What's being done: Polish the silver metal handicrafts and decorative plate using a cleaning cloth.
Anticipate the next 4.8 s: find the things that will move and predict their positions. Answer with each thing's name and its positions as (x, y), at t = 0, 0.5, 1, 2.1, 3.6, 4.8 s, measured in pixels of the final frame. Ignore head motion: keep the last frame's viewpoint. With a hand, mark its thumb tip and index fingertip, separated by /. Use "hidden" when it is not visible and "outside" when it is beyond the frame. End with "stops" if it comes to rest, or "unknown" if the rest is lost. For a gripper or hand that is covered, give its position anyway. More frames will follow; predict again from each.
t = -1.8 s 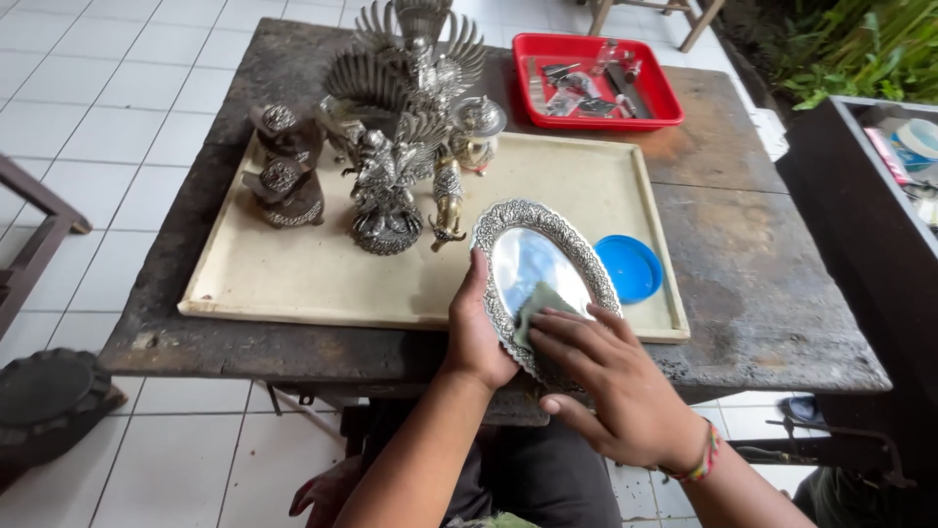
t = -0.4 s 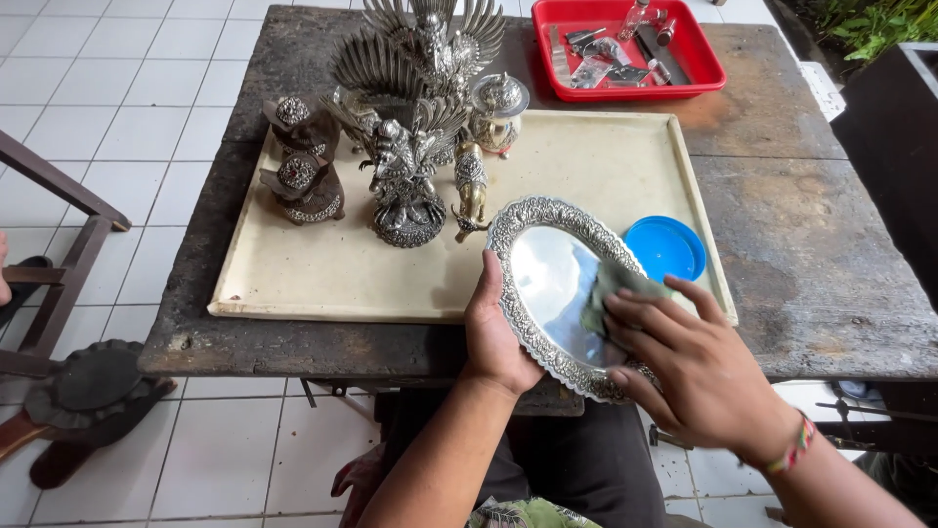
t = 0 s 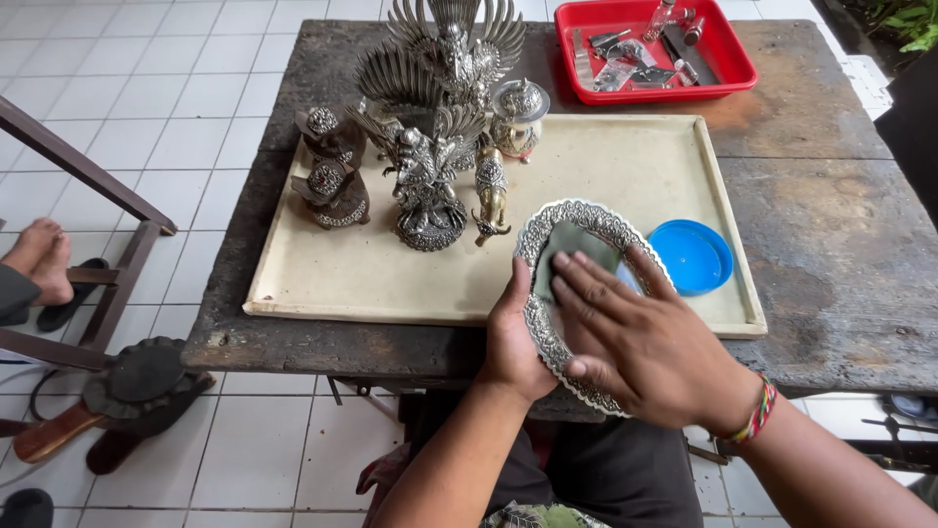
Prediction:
green cleaning cloth: (572, 258) (617, 318) (623, 277) (637, 323) (641, 309) (564, 244)
right hand: (570, 371)/(550, 286) (608, 431)/(586, 349) (607, 384)/(603, 295) (630, 440)/(605, 352) (640, 436)/(613, 335) (564, 363)/(541, 269)

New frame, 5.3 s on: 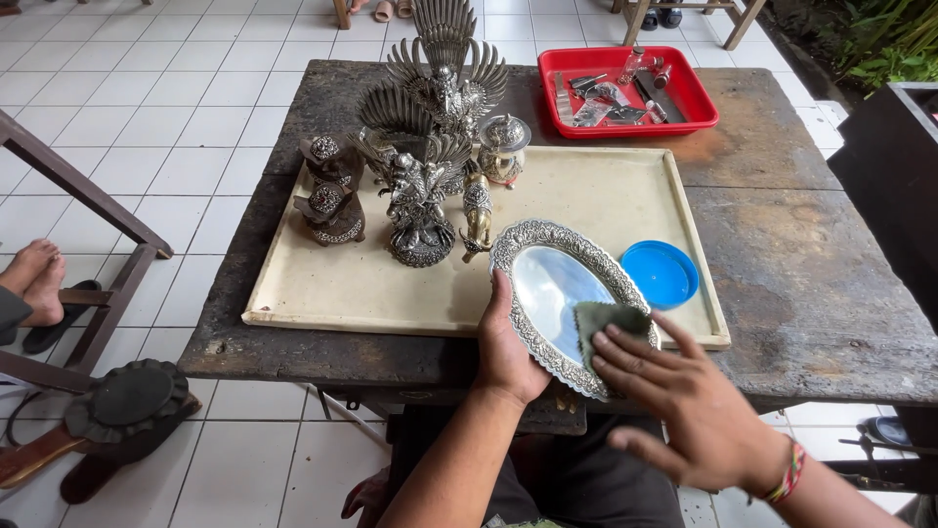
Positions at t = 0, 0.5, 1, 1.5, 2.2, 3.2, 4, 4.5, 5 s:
oval silver decorative plate: (569, 307) (583, 314) (569, 304) (575, 315) (586, 302) (593, 311) stops
green cleaning cloth: (610, 331) (569, 248) (612, 331) (589, 271) (571, 274) (617, 282) (616, 276) (566, 268) (625, 314)
left hand: (495, 269)/(553, 255) (511, 278)/(565, 253) (498, 265)/(551, 256) (506, 263)/(569, 253) (525, 238)/(523, 239) (529, 243)/(534, 233) stops
right hand: (609, 437)/(585, 356) (562, 347)/(548, 270) (596, 436)/(582, 357) (591, 360)/(575, 293) (560, 396)/(551, 299) (589, 378)/(595, 306) (600, 364)/(592, 297) (546, 362)/(535, 289) (601, 406)/(600, 335)

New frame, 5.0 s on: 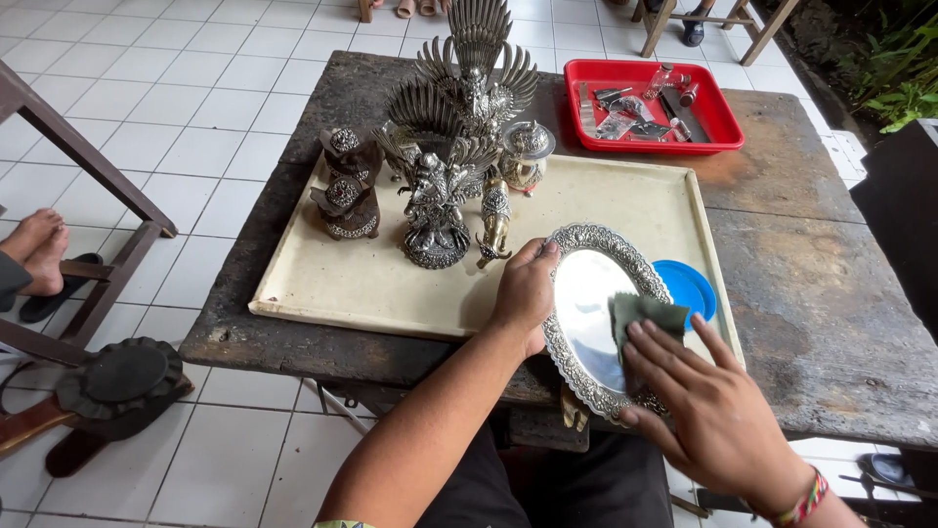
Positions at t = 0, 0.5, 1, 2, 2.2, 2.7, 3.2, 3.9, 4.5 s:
green cleaning cloth: (645, 326) (599, 253) (630, 351) (606, 335) (594, 266) (644, 337) (594, 249) (600, 303) (651, 327)
left hand: (551, 246)/(552, 238) (548, 243)/(568, 248) (549, 246)/(551, 245) (549, 246)/(562, 250) (553, 247)/(563, 258) (546, 246)/(556, 250) (551, 249)/(559, 249) stops
right hand: (615, 416)/(617, 345) (565, 330)/(565, 274) (609, 445)/(601, 374) (587, 434)/(578, 357) (564, 356)/(556, 289) (633, 416)/(611, 365) (578, 319)/(562, 287) (596, 380)/(572, 334) (639, 407)/(622, 362)

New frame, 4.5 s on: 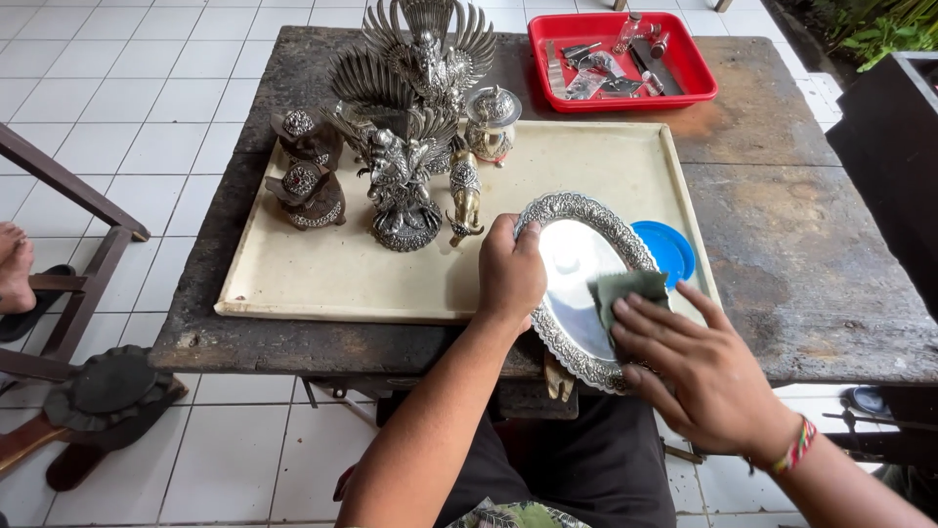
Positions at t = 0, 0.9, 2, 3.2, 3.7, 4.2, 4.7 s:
green cleaning cloth: (630, 299) (627, 287) (576, 305) (578, 289) (616, 260) (638, 280) (570, 272)
right hand: (622, 382)/(604, 337) (602, 376)/(601, 312) (574, 395)/(569, 296) (562, 312)/(611, 206) (615, 264)/(663, 177) (629, 294)/(688, 190) (559, 305)/(599, 151)

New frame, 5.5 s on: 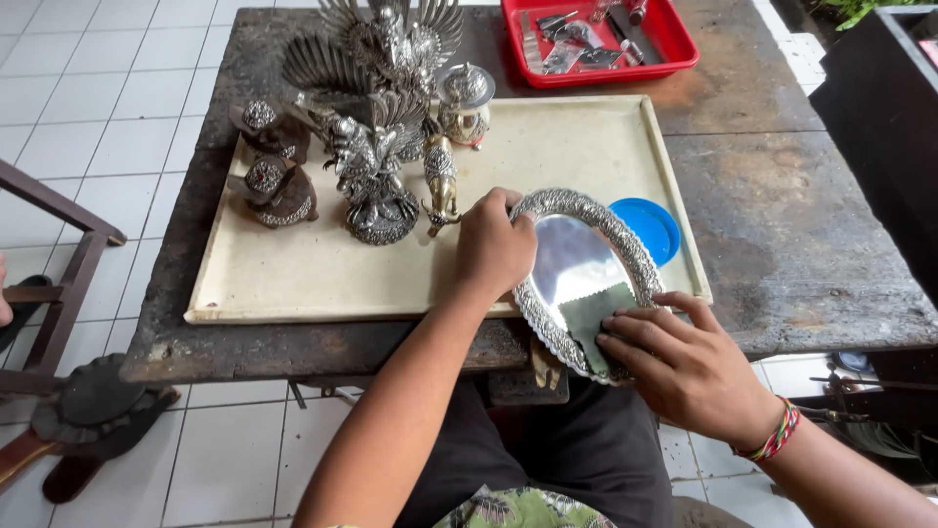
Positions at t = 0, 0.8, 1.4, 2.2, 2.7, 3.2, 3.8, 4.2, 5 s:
oval silver decorative plate: (589, 285) (542, 301) (520, 289) (536, 271) (540, 269) (529, 256) (539, 264) (554, 271) (553, 269)
green cleaning cloth: (598, 320) (561, 342) (535, 331) (521, 240) (517, 240) (515, 281) (534, 273) (534, 213) (542, 244)
left hand: (525, 215)/(520, 199) (487, 281)/(521, 241) (502, 300)/(544, 276) (492, 232)/(532, 214) (495, 228)/(529, 211) (493, 232)/(527, 226) (509, 228)/(546, 224) (514, 239)/(560, 210) (505, 246)/(554, 213)
right hand: (624, 362)/(599, 338) (609, 399)/(581, 375) (579, 430)/(528, 330) (541, 307)/(512, 242) (519, 297)/(500, 236) (540, 338)/(496, 268) (551, 386)/(516, 271) (544, 276)/(530, 207) (563, 325)/(540, 239)

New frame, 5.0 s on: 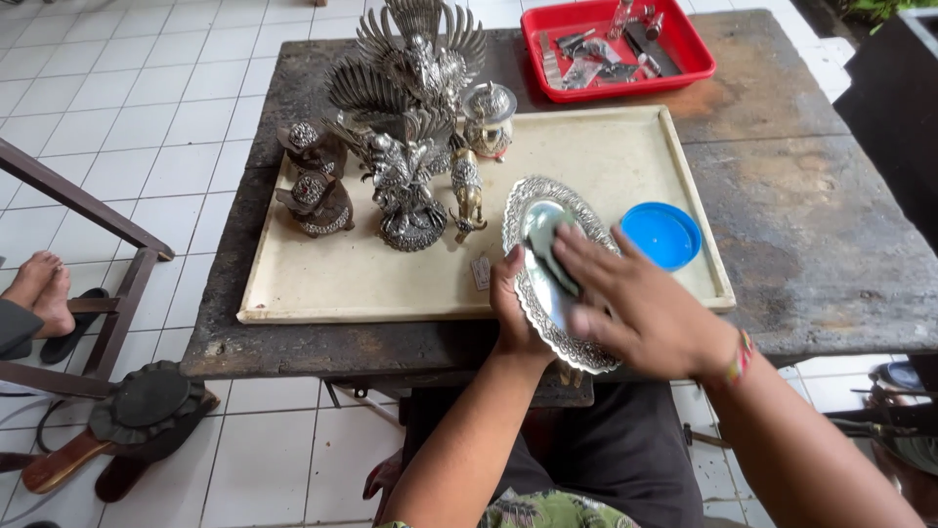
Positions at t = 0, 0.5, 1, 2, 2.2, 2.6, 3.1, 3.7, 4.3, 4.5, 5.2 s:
oval silver decorative plate: (564, 273) (612, 241) (597, 245) (585, 233) (586, 230) (584, 225) (569, 218) (569, 215) (571, 223) (569, 228) (582, 223)
green cleaning cloth: (551, 246) (674, 283) (712, 208) (542, 216) (534, 205) (529, 223) (605, 213) (626, 228) (596, 179) (545, 242) (517, 221)
left hand: (518, 251)/(564, 219) (580, 248)/(510, 188) (491, 212)/(497, 260) (487, 212)/(511, 252) (484, 220)/(502, 258) (475, 220)/(500, 251) (458, 217)/(484, 245) (454, 217)/(481, 228) (457, 220)/(485, 247) (461, 221)/(492, 241) (468, 220)/(492, 249)
right hand: (571, 323)/(550, 242) (672, 296)/(667, 276) (707, 217)/(703, 222) (512, 303)/(531, 222) (526, 289)/(535, 216) (519, 314)/(515, 242) (562, 304)/(580, 231) (588, 296)/(594, 247) (562, 265)/(576, 188) (534, 324)/(537, 249) (509, 308)/(511, 231)

